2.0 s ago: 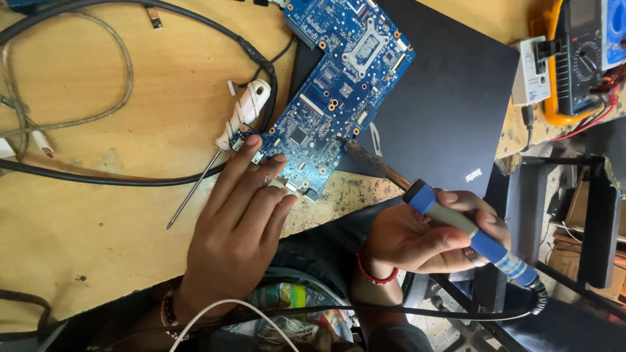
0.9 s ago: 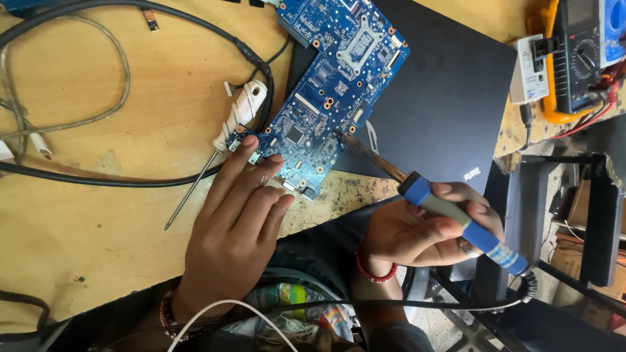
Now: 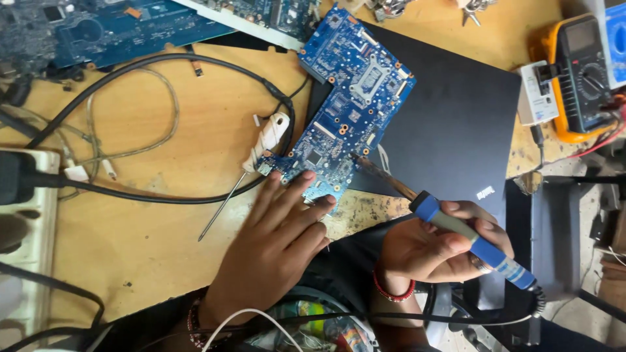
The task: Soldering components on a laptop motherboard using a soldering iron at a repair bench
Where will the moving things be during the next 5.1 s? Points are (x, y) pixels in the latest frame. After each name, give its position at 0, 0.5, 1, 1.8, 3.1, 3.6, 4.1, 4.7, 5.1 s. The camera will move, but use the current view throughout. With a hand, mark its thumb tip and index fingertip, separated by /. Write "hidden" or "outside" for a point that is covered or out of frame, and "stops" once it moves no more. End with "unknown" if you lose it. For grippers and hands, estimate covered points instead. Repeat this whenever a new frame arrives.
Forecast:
blue and grey soldering iron: (441, 217) (441, 219) (441, 218) (441, 218) (441, 219) (441, 219) (441, 218) (426, 221) (423, 220)
right hand: (466, 242)/(482, 230) (464, 244)/(481, 235) (464, 242)/(480, 235) (464, 242)/(481, 231) (463, 242)/(481, 231) (463, 242)/(480, 231) (461, 241)/(480, 231) (451, 246)/(469, 235) (447, 244)/(464, 233)

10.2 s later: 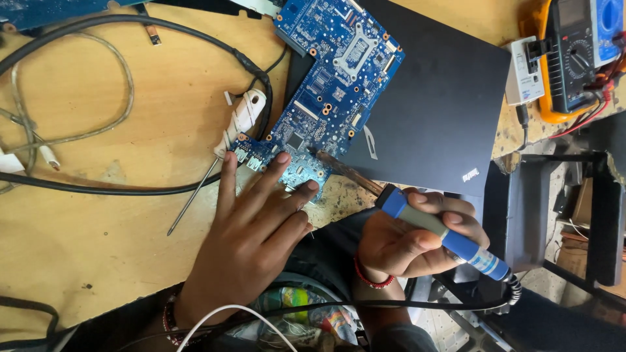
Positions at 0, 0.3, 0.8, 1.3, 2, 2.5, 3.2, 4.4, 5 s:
blue and grey soldering iron: (409, 213) (411, 213) (410, 212) (411, 212) (411, 211) (412, 209) (446, 219) (505, 197) (477, 183)
blue laptop motherboard: (329, 100) (329, 100) (329, 100) (329, 100) (329, 100) (329, 100) (329, 100) (328, 96) (184, 68)
left hand: (315, 223)/(304, 230) (314, 221)/(304, 232) (313, 221)/(304, 228) (312, 223)/(305, 230) (314, 222)/(304, 228) (312, 223)/(305, 226) (311, 227)/(303, 233) (288, 191)/(276, 183) (213, 206)/(189, 205)
right hand: (434, 237)/(451, 224) (435, 240)/(454, 224) (434, 235)/(454, 223) (438, 237)/(456, 226) (437, 234)/(455, 223) (435, 235)/(457, 222) (468, 262)/(507, 256) (488, 252)/(515, 254) (470, 235)/(492, 235)

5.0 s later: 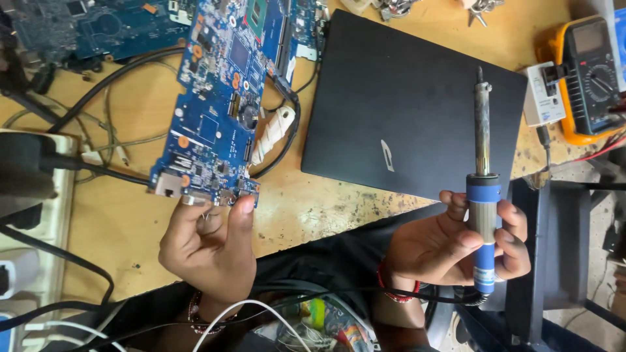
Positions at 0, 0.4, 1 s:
blue and grey soldering iron: (483, 191) (472, 185) (455, 232)
blue laptop motherboard: (232, 88) (213, 89) (357, 139)
left hand: (246, 201)/(227, 200) (221, 208)/(210, 195) (274, 213)/(269, 206)
right hand: (477, 238)/(500, 241) (467, 235)/(493, 236) (463, 247)/(479, 266)

